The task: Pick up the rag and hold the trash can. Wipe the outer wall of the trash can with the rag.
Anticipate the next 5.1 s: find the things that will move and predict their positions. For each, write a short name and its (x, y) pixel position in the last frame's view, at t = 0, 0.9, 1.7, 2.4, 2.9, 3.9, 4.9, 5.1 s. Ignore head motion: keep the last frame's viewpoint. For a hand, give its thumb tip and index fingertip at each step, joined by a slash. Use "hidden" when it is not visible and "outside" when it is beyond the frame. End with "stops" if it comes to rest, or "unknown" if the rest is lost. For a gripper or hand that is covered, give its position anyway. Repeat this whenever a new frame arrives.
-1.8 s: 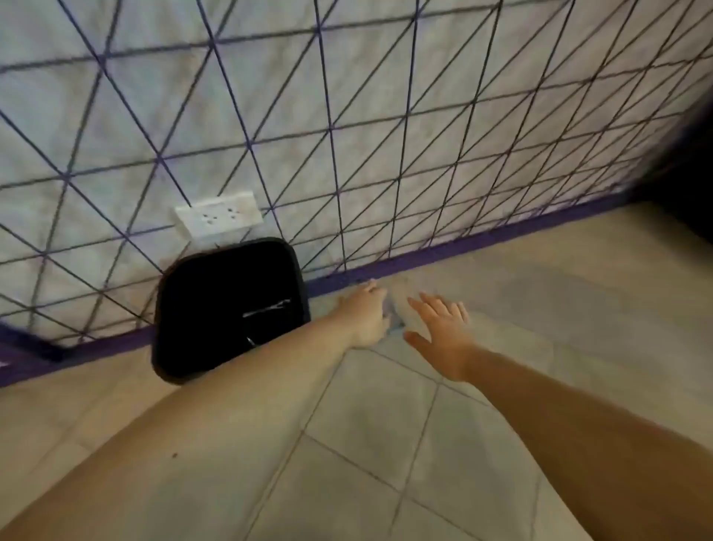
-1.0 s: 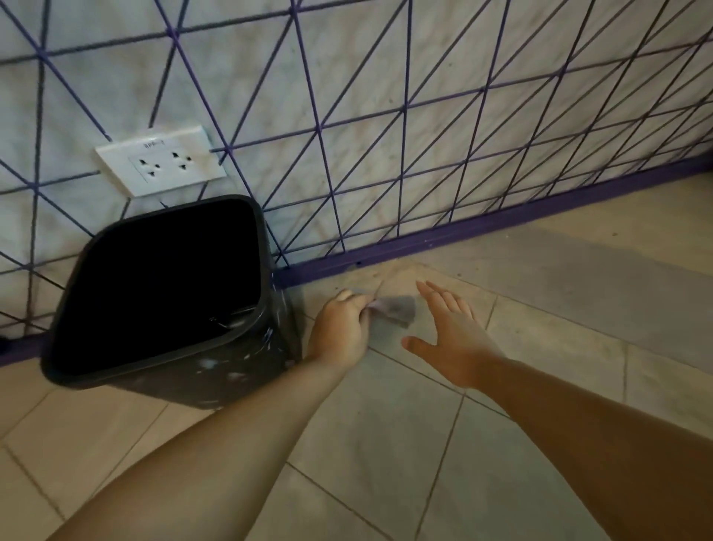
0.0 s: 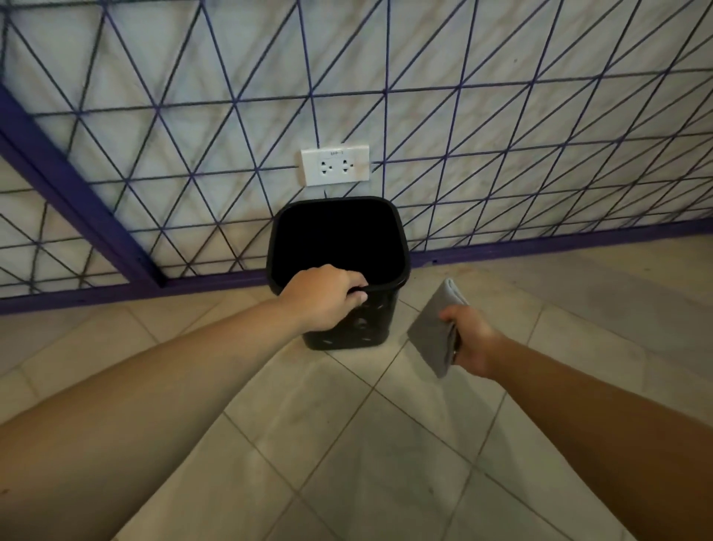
black plastic trash can: (340, 265) (310, 276) (308, 274) (307, 271) stops
gray rag: (436, 327) (361, 343) (381, 309) (376, 310) (374, 304) stops
left hand: (366, 291)/(369, 282) (385, 304)/(353, 330) (377, 291)/(351, 325) (375, 285)/(350, 321) (373, 283)/(350, 319) stops
right hand: (437, 317)/(444, 309) (376, 316)/(362, 315) (377, 303)/(361, 300) (364, 310)/(356, 297) (361, 306)/(354, 296) (360, 309)/(351, 298) (359, 304)/(351, 299) (363, 303)/(355, 295)

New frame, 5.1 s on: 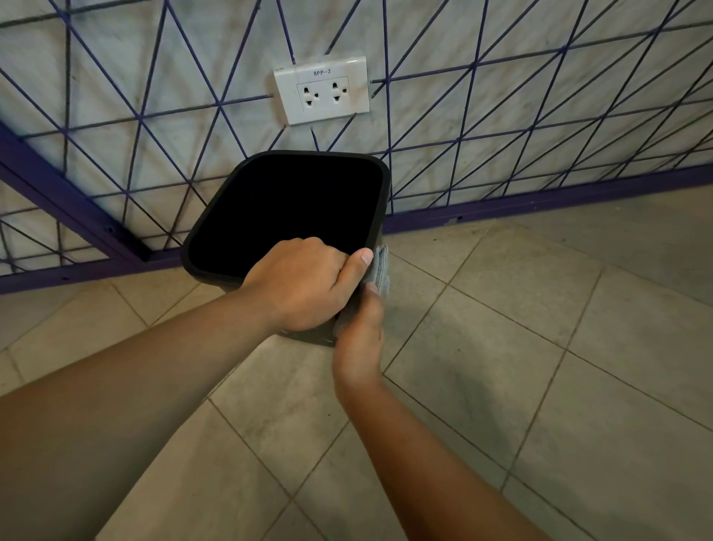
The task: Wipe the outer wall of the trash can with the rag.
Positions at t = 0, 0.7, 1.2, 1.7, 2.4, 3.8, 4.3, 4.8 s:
gray rag: (379, 276) (372, 304) (367, 310) (364, 311) (371, 298) (375, 302) stops
left hand: (369, 245)/(342, 291) (382, 262)/(328, 298) (372, 245)/(323, 295) (369, 243)/(325, 294) (373, 246)/(328, 294) stops
right hand: (361, 274)/(356, 264) (364, 292)/(362, 287) (370, 310)/(361, 302) (369, 307)/(359, 302) (367, 292)/(363, 292) (365, 297)/(371, 289) (368, 297)/(368, 290) (367, 302)/(363, 293)

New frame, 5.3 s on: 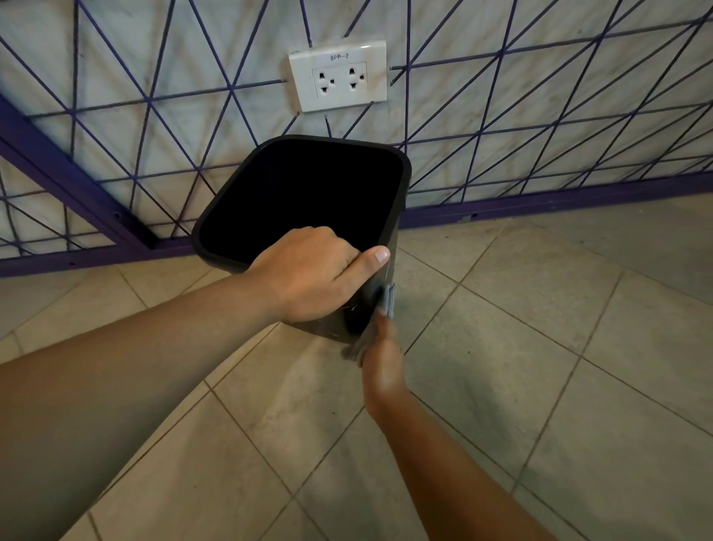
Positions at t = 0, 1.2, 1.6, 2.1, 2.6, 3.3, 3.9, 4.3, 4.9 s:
black plastic trash can: (309, 222) (316, 251) (316, 247) (314, 245) (316, 243) (319, 246) (322, 260) (322, 257) (322, 253)
gray rag: (375, 316) (353, 350) (352, 349) (355, 342) (353, 338) (412, 329) (413, 283) (408, 291) (406, 299)
left hand: (386, 245)/(341, 289) (400, 285)/(365, 307) (399, 279)/(366, 307) (402, 271)/(369, 303) (400, 271)/(369, 305) (399, 277)/(363, 313) (404, 306)/(376, 331) (404, 302)/(370, 330) (400, 300)/(364, 330)
right hand: (379, 317)/(370, 305) (368, 329)/(355, 333) (381, 325)/(363, 303) (379, 318)/(361, 293) (381, 320)/(360, 293) (405, 317)/(403, 315) (409, 283)/(397, 275) (411, 288)/(400, 278) (403, 301)/(394, 290)

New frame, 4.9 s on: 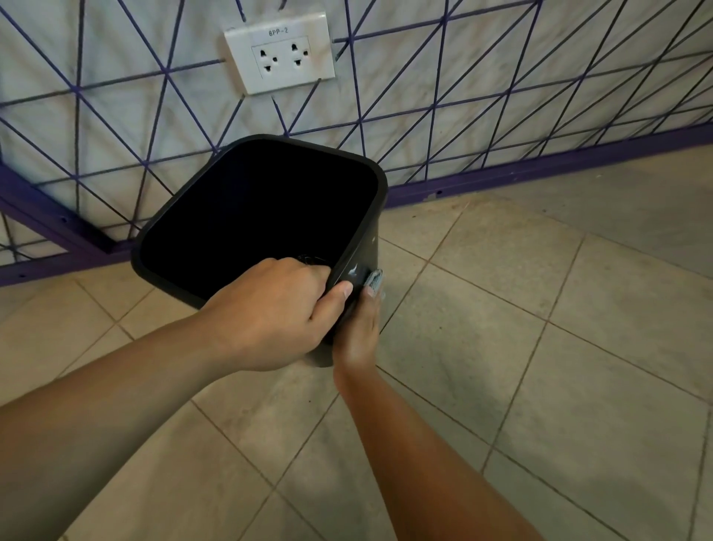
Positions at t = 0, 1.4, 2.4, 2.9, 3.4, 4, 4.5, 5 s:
gray rag: (373, 281) (377, 274) (377, 270) (376, 273) (377, 265) (374, 275) (373, 279) (367, 282)

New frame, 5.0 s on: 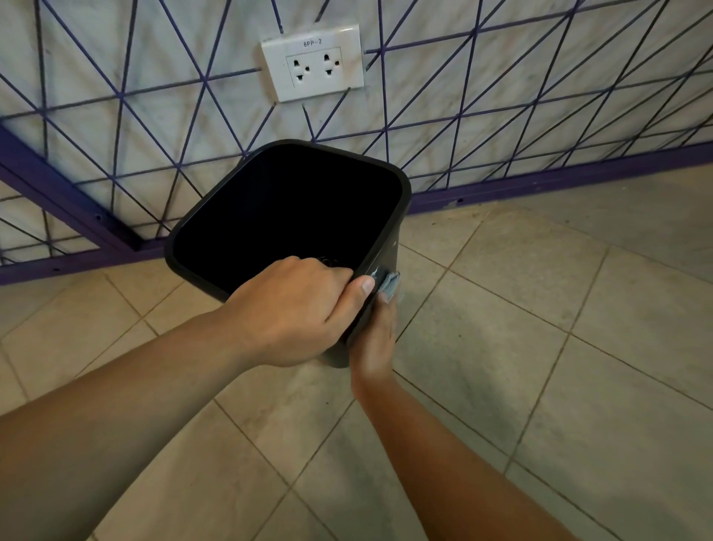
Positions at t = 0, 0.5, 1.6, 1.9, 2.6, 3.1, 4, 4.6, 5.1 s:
black plastic trash can: (295, 239) (293, 237) (286, 232) (284, 233) (285, 230) (286, 230) (284, 229) (286, 223) (290, 221)
gray rag: (388, 287) (396, 236) (395, 226) (395, 222) (397, 224) (397, 230) (395, 228) (385, 247) (398, 235)
left hand: (373, 274)/(343, 314) (374, 272)/(352, 299) (369, 266)/(346, 296) (368, 265)/(348, 297) (368, 266)/(349, 297) (366, 263)/(349, 300) (364, 257)/(342, 300) (363, 258)/(339, 302) (371, 266)/(339, 298)
right hand: (381, 290)/(377, 279) (394, 245)/(407, 215) (388, 229)/(386, 210) (382, 223)/(380, 209) (385, 221)/(377, 218) (386, 232)/(374, 230) (381, 235)/(373, 238) (375, 249)/(388, 224) (391, 230)/(387, 227)

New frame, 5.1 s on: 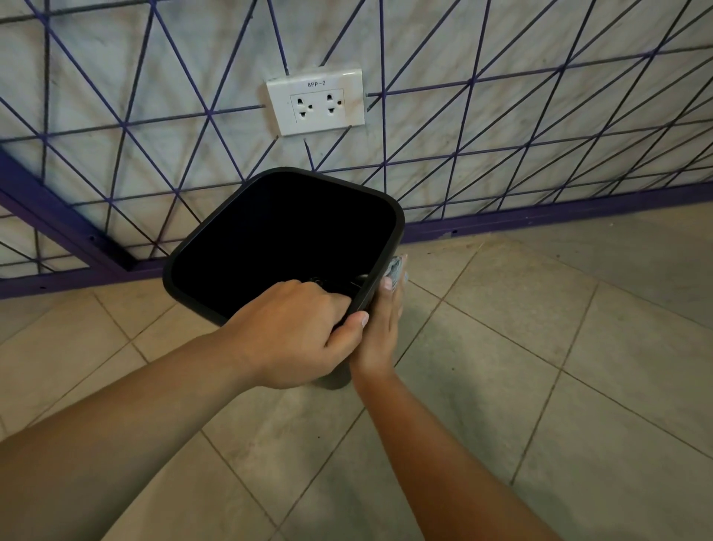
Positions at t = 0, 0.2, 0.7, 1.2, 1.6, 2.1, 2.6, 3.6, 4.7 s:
black plastic trash can: (290, 263) (290, 263) (289, 262) (287, 262) (288, 267) (287, 283) (291, 298) (244, 313) (239, 304)
gray rag: (394, 272) (389, 280) (392, 271) (397, 246) (379, 316) (408, 382) (437, 381) (343, 348) (349, 333)
left hand: (369, 310)/(335, 341) (368, 308)/(337, 339) (371, 303)/(339, 334) (369, 308)/(333, 335) (367, 305)/(322, 330) (356, 313)/(328, 329) (249, 355)/(273, 334) (366, 325)/(322, 371) (362, 309)/(318, 359)
right hand: (389, 270)/(383, 261) (377, 280)/(386, 253) (381, 269)/(382, 254) (381, 247)/(374, 239) (370, 316)/(369, 307) (422, 376)/(410, 368) (452, 373)/(451, 360) (365, 332)/(355, 317) (362, 327)/(357, 313)

